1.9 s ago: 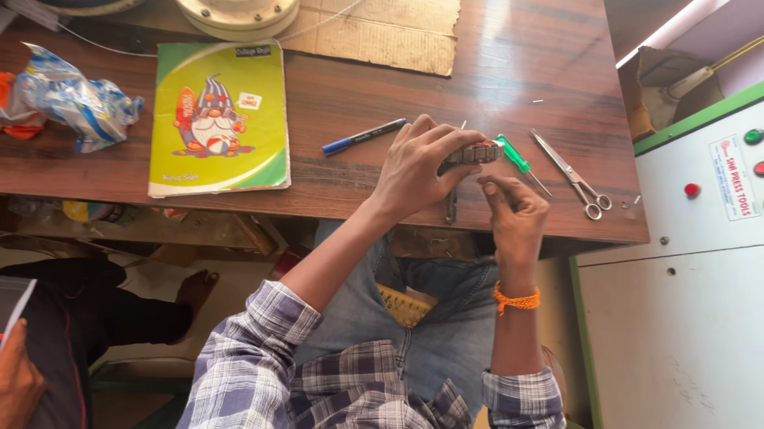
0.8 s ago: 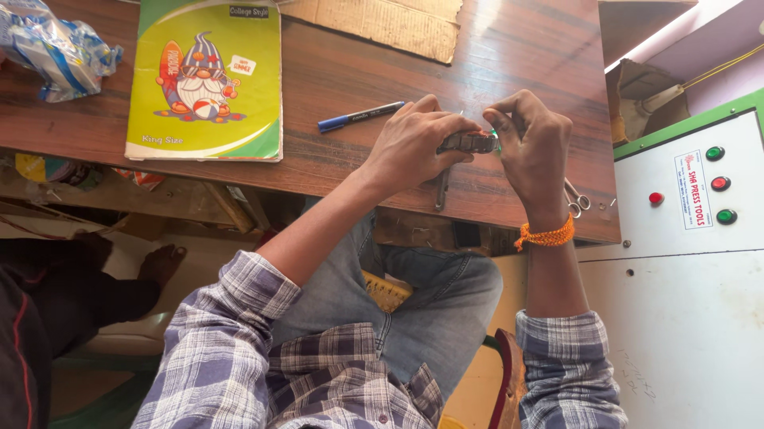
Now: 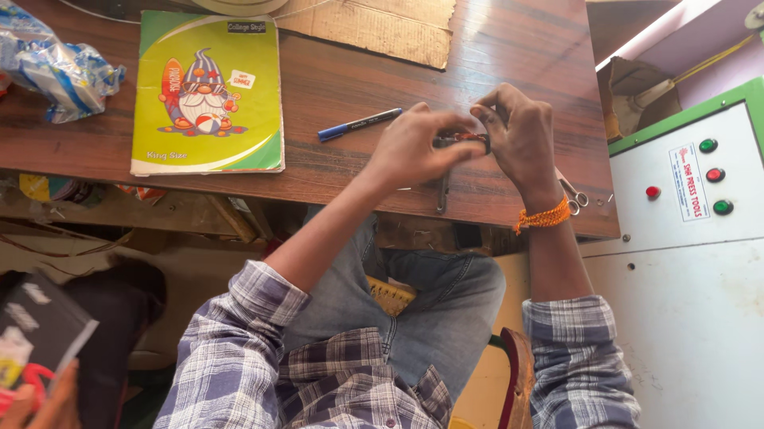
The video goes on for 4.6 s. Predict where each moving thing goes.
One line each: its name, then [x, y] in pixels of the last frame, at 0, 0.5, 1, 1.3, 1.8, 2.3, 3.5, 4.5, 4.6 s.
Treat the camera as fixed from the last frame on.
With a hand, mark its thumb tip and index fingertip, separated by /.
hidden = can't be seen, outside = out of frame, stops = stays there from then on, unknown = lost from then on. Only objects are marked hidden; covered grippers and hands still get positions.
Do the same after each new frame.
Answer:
left hand: [476, 155]/[472, 121] [465, 133]/[474, 43] [451, 153]/[470, 99] [455, 164]/[466, 133] [456, 164]/[465, 133] [465, 131]/[444, 54] [458, 154]/[475, 98] [482, 151]/[454, 64] [480, 130]/[450, 53]
right hand: [478, 104]/[482, 105] [474, 125]/[484, 127] [448, 170]/[453, 177] [481, 163]/[487, 164] [475, 124]/[483, 124] [459, 112]/[469, 112] [458, 184]/[461, 192] [480, 102]/[492, 105] [475, 104]/[485, 104]

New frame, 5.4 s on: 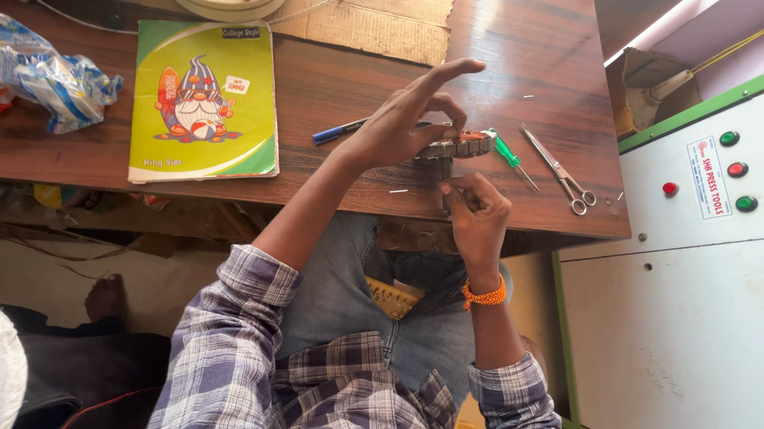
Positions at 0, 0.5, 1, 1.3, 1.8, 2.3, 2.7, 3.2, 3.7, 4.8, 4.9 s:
left hand: [450, 136]/[475, 61] [466, 165]/[470, 122] [463, 167]/[468, 133] [473, 161]/[469, 90] [467, 136]/[461, 40] [458, 145]/[471, 93] [462, 167]/[474, 131] [455, 163]/[460, 129] [476, 133]/[465, 39] [452, 170]/[466, 113] [460, 168]/[471, 128]
right hand: [444, 187]/[449, 194] [484, 179]/[484, 186] [484, 123]/[491, 126] [475, 108]/[484, 110] [473, 117]/[485, 118] [461, 174]/[465, 184] [501, 152]/[506, 153] [476, 122]/[485, 118] [469, 107]/[475, 99] [459, 172]/[461, 172] [473, 169]/[476, 166]

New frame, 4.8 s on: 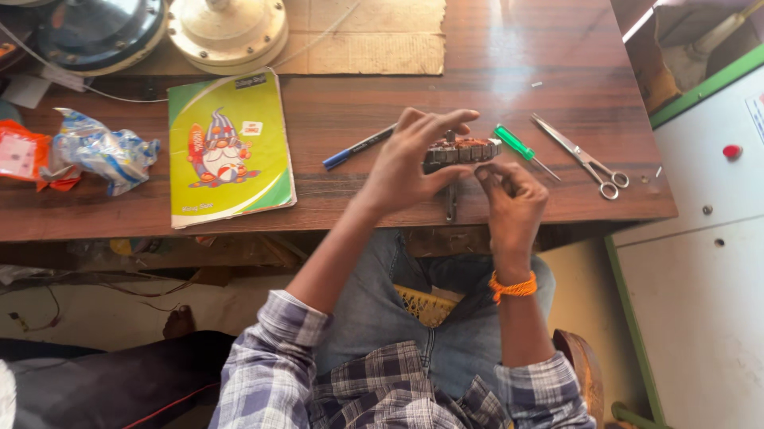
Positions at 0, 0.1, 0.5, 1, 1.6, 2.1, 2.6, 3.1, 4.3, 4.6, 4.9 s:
left hand: [466, 172]/[470, 114] [476, 168]/[479, 127] [477, 173]/[476, 139] [473, 160]/[451, 86] [456, 146]/[446, 54] [442, 141]/[465, 110] [456, 160]/[462, 118] [474, 169]/[475, 137] [487, 136]/[474, 45] [464, 138]/[459, 52] [457, 142]/[472, 61]
right hand: [478, 172]/[481, 170] [492, 166]/[495, 163] [495, 139]/[504, 141] [470, 121]/[478, 118] [457, 165]/[464, 166] [452, 190]/[446, 192] [449, 203]/[441, 197] [513, 149]/[516, 145] [480, 105]/[492, 103] [483, 139]/[494, 140] [462, 178]/[468, 189]

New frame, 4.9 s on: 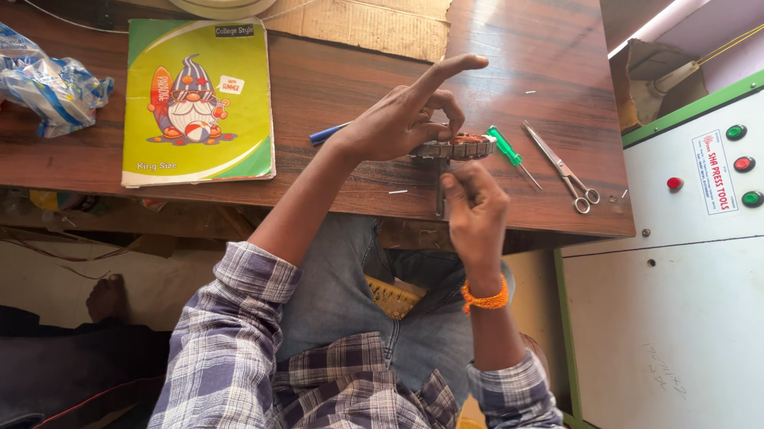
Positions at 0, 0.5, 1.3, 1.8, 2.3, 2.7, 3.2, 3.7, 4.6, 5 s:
left hand: [445, 137]/[476, 57] [484, 167]/[484, 130] [465, 166]/[468, 134] [479, 170]/[474, 133] [475, 170]/[472, 136] [462, 165]/[467, 134] [469, 167]/[470, 132] [474, 154]/[465, 117] [457, 139]/[480, 48] [462, 165]/[474, 97]
right hand: [445, 174]/[449, 186] [497, 163]/[499, 158] [483, 126]/[492, 122] [492, 172]/[498, 173] [499, 180]/[507, 182] [516, 155]/[525, 157] [497, 111]/[506, 114] [480, 105]/[492, 106] [451, 164]/[458, 170] [460, 172]/[464, 183]

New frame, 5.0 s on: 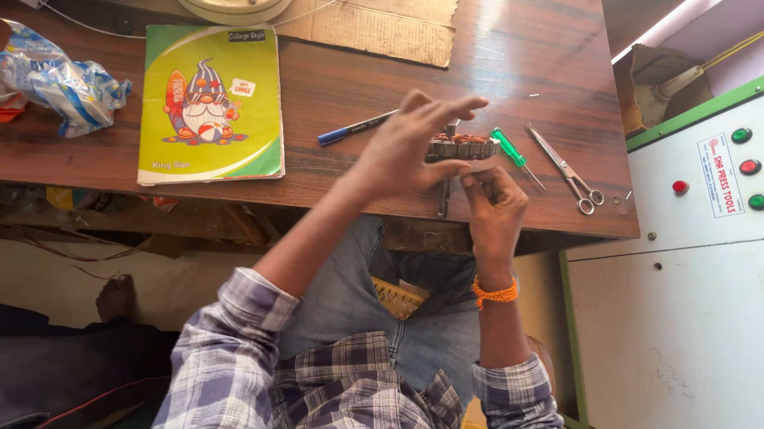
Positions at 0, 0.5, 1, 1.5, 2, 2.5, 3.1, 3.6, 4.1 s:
left hand: [467, 167]/[478, 99] [460, 169]/[474, 136] [468, 170]/[480, 138] [481, 158]/[475, 113] [473, 136]/[481, 44] [455, 138]/[486, 47] [442, 131]/[479, 54] [442, 135]/[463, 89] [459, 167]/[461, 134]
right hand: [465, 174]/[468, 185] [498, 155]/[507, 157] [486, 123]/[494, 126] [481, 113]/[492, 113] [477, 109]/[489, 108] [448, 163]/[456, 174] [428, 171]/[426, 172] [440, 181]/[433, 175] [470, 187]/[470, 184]

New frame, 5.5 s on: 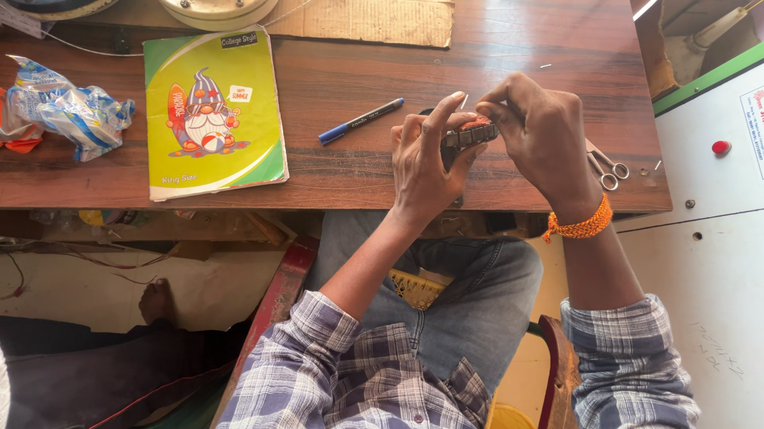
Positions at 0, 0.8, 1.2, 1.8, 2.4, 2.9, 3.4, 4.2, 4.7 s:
fan motor stator with copper windings and shaft: [460, 137] [453, 136] [452, 136] [452, 132] [439, 115] [422, 103] [426, 136] [430, 136] [447, 142]
left hand: [485, 148]/[456, 95] [476, 130]/[468, 18] [473, 126]/[479, 16] [449, 124]/[486, 31] [443, 133]/[430, 29] [419, 113]/[417, 44] [414, 155]/[434, 115] [430, 159]/[438, 120] [451, 164]/[457, 126]
right hand: [479, 104]/[491, 102] [466, 98]/[479, 100] [474, 92]/[486, 99] [461, 158]/[464, 168] [488, 153]/[489, 165] [485, 157]/[485, 166] [495, 233]/[489, 238] [434, 236]/[428, 240] [519, 237]/[515, 240]

